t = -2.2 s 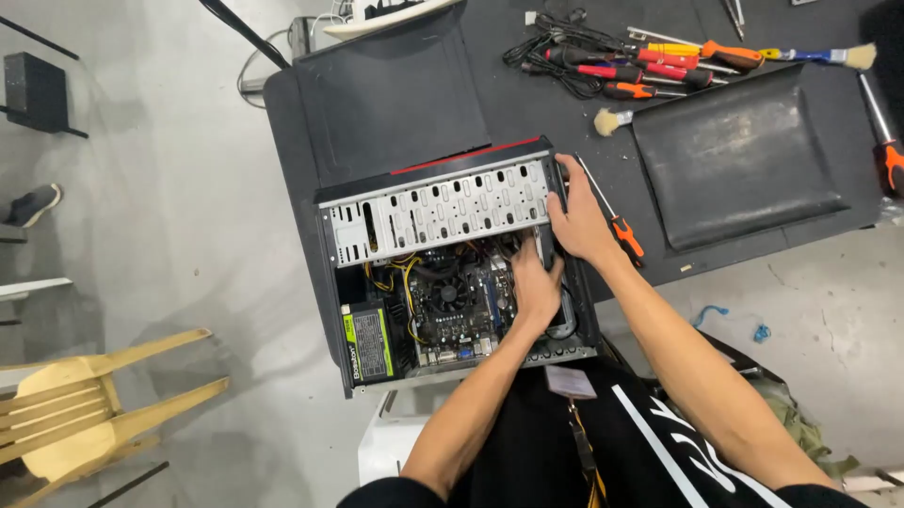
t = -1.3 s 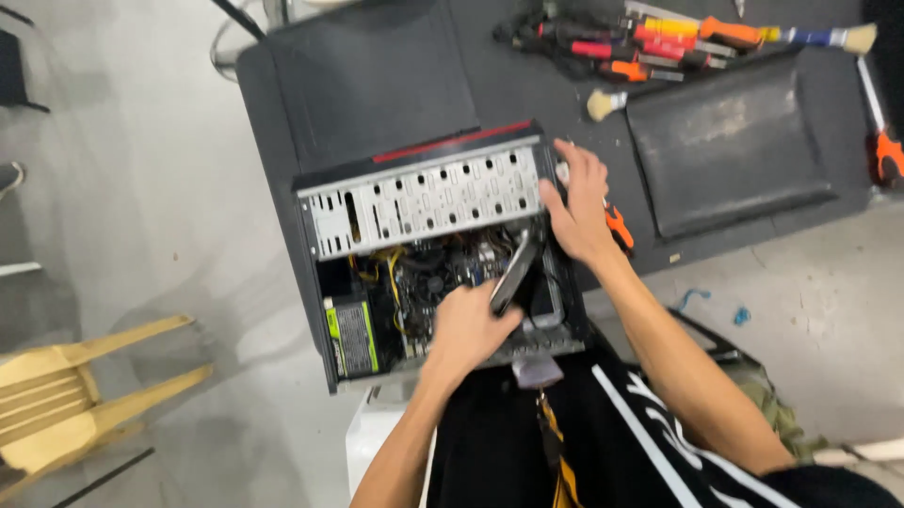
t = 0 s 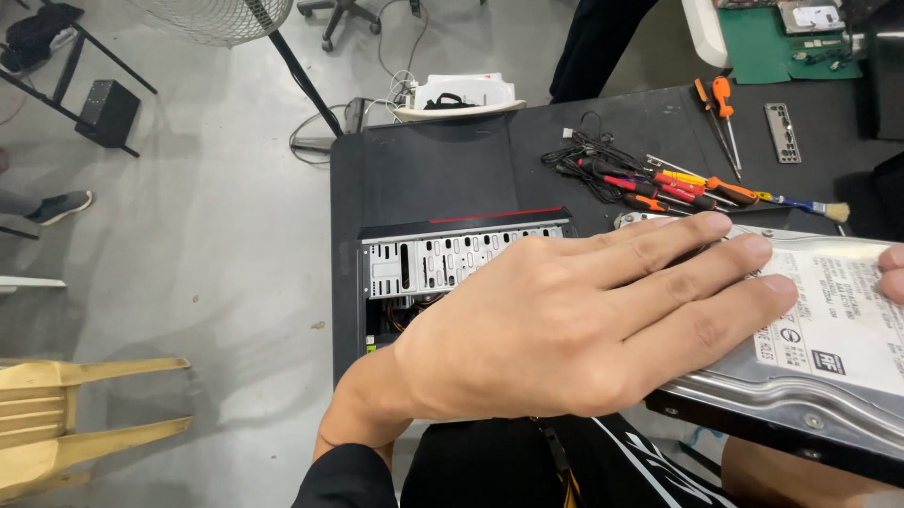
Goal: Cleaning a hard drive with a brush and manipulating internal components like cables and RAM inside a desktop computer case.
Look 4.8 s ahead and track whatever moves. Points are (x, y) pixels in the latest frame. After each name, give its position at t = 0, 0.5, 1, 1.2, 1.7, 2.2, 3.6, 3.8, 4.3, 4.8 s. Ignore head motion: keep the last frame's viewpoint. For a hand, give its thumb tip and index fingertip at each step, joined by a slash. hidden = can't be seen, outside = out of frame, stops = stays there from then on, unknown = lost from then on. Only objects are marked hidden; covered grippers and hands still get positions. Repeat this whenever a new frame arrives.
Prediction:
hard drive with teal circuit board: (784, 339) (802, 354) (790, 362) (788, 364) (796, 361) (587, 279) (433, 310) (425, 298) (510, 267) (603, 271)
wooden paintbrush with green handle tip: hidden hidden hidden hidden hidden (647, 296) (542, 284) (520, 309) (583, 336) (727, 299)
left hand: (734, 309)/(771, 289) (789, 350)/(838, 306) (731, 313)/(752, 300) (714, 348)/(751, 297) (715, 309)/(753, 290) (593, 263)/(618, 237) (408, 262)/(447, 215) (391, 253)/(426, 208) (468, 229)/(514, 186) (558, 220)/(601, 165)

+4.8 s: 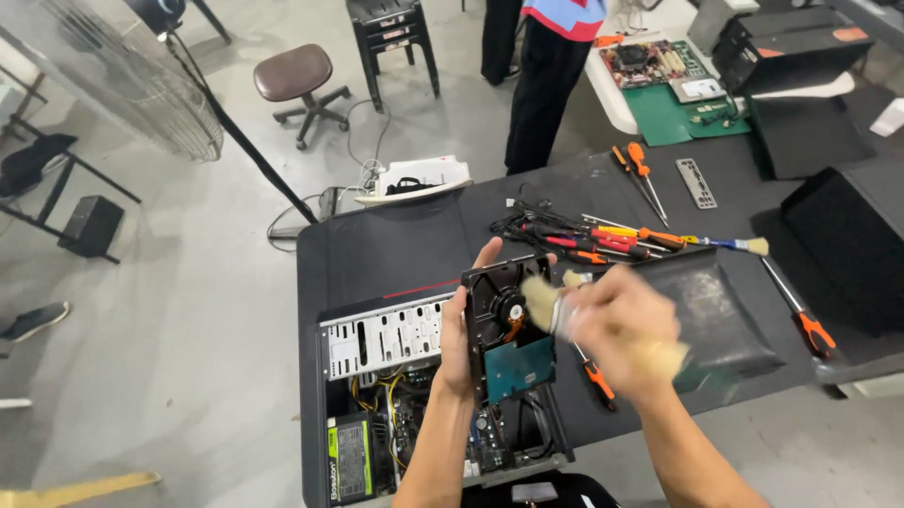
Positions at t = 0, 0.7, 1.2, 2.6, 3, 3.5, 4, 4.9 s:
hard drive with teal circuit board: (510, 329) (492, 332) (435, 346) (434, 343) (436, 349) (434, 336) (412, 328) (401, 310)
wooden paintbrush with green handle tip: (621, 341) (645, 341) (604, 327) (559, 402) (556, 383) (551, 392) (556, 409) (545, 410)
left hand: (463, 289)/(497, 239) (440, 299)/(480, 230) (388, 321)/(437, 252) (384, 325)/(424, 236) (385, 318)/(432, 229) (387, 310)/(433, 224) (372, 307)/(423, 226) (359, 293)/(399, 229)
right hand: (574, 312)/(587, 332) (594, 297)/(588, 321) (537, 291)/(543, 305) (472, 391)/(482, 392) (497, 350)/(517, 361) (475, 368)/(494, 372) (476, 399)/(478, 393) (469, 403)/(471, 395)

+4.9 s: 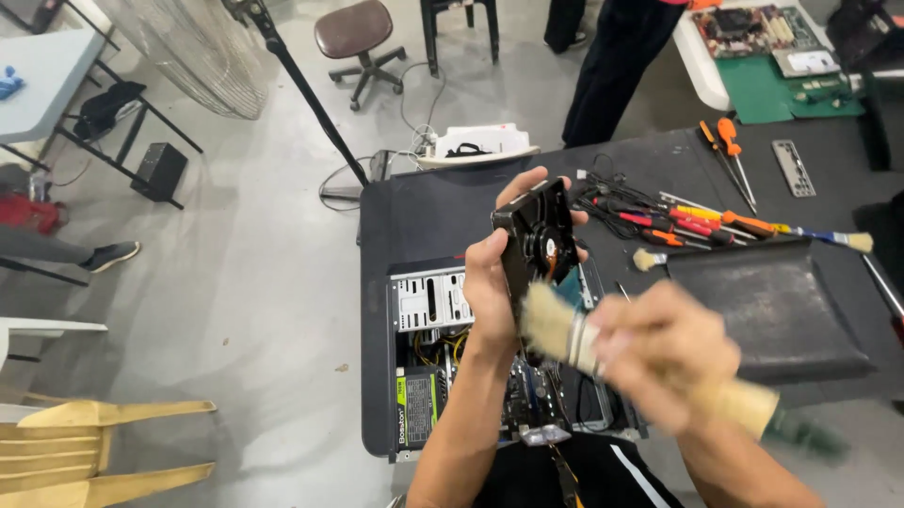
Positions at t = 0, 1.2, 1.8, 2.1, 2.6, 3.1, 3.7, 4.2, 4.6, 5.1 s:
hard drive with teal circuit board: (541, 258) (501, 256) (496, 249) (545, 263) (568, 269) (578, 288) (553, 291) (563, 296) (568, 294) (540, 324)
wooden paintbrush with green handle tip: (678, 378) (670, 420) (681, 407) (710, 372) (732, 337) (731, 321) (726, 307) (682, 362) (691, 323) (652, 306)
left hand: (506, 235)/(542, 175) (429, 229)/(460, 178) (438, 238)/(442, 179) (516, 235)/(542, 175) (539, 251)/(596, 179) (541, 240)/(607, 188) (526, 246)/(590, 193) (530, 259)/(614, 210) (527, 253)/(607, 195) (500, 291)/(571, 246)
right hand: (610, 360)/(612, 351) (634, 399)/(657, 403) (641, 363)/(654, 374) (619, 341)/(637, 336) (637, 277)/(656, 284) (651, 257)/(670, 282) (627, 277)/(672, 299) (591, 325)/(595, 337) (617, 286)/(634, 304) (580, 278)/(599, 305)

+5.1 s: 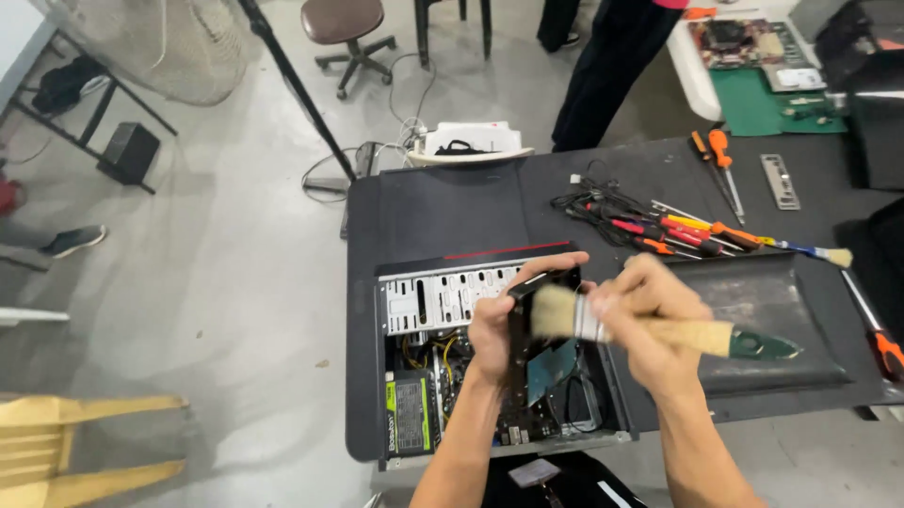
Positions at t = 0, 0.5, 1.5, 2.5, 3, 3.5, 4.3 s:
hard drive with teal circuit board: (544, 343) (522, 314) (518, 329) (567, 324) (564, 318) (585, 329) (579, 323)
wooden paintbrush with green handle tip: (664, 330) (584, 282) (564, 276) (640, 293) (678, 292) (671, 351) (704, 293)
left hand: (503, 308)/(576, 260) (483, 261)/(529, 247) (474, 278)/(509, 266) (536, 259)/(575, 239) (534, 252)/(565, 224) (566, 265)/(600, 246) (550, 260)/(592, 241)
right hand: (588, 297)/(607, 326) (544, 259)/(543, 258) (501, 294)/(512, 275) (581, 264)/(569, 274) (618, 264)/(602, 266) (605, 316)/(587, 318) (651, 258)/(631, 260)

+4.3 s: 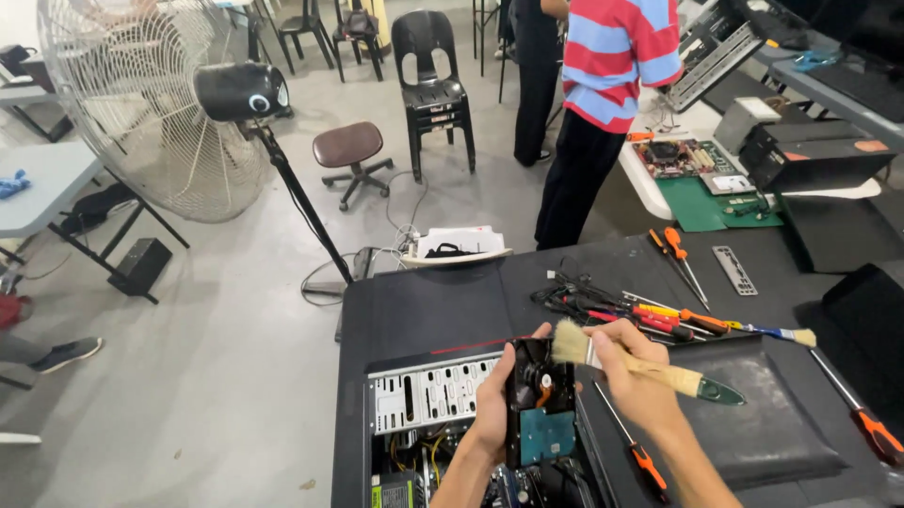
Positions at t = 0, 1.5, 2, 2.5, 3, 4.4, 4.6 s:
hard drive with teal circuit board: (542, 402) (515, 392) (499, 386) (417, 388) (421, 392) (458, 411) (425, 403)
wooden paintbrush with green handle tip: (647, 368) (627, 392) (609, 409) (533, 419) (527, 422) (550, 407) (523, 409)
left hand: (510, 344)/(548, 326) (472, 351)/(523, 318) (454, 352)/(503, 315) (378, 347)/(435, 320) (384, 343)/(440, 323) (413, 367)/(459, 342) (384, 356)/(433, 333)
right hand: (598, 339)/(584, 342) (576, 344)/(567, 345) (542, 375)/(538, 378) (474, 387)/(469, 389) (474, 391)/(468, 393) (498, 381)/(492, 377) (475, 379)/(472, 377)

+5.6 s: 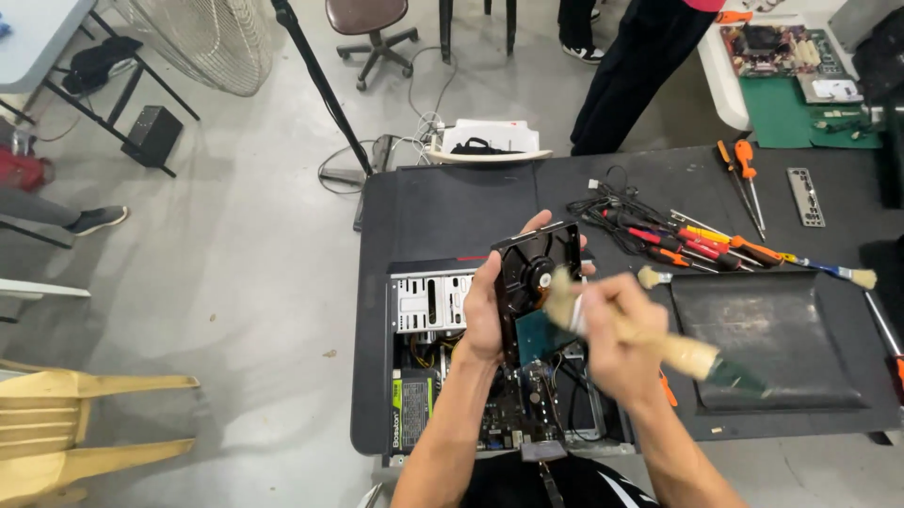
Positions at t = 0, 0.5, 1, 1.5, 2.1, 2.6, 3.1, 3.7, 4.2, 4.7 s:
hard drive with teal circuit board: (540, 294) (556, 291) (563, 301) (576, 323) (565, 339) (553, 340) (554, 342) (555, 332) (568, 332) (557, 332)
wooden paintbrush with green handle tip: (654, 341) (690, 352) (718, 332) (707, 358) (670, 359) (697, 352) (719, 346) (720, 378) (723, 382) (730, 360)
left hand: (492, 257)/(549, 214) (512, 260)/(563, 209) (535, 279)/(582, 223) (546, 284)/(595, 239) (541, 286)/(591, 254) (518, 295)/(575, 249) (538, 305)/(579, 255) (527, 314)/(586, 250) (538, 330)/(578, 256) (544, 325)/(582, 246)
right hand: (591, 294)/(582, 303) (628, 297)/(623, 301) (645, 287)/(622, 289) (612, 302)/(612, 299) (588, 318)/(598, 304) (625, 289)/(629, 286) (637, 279)/(622, 276) (636, 300)/(626, 295) (672, 290)/(649, 292) (646, 284)/(622, 287)

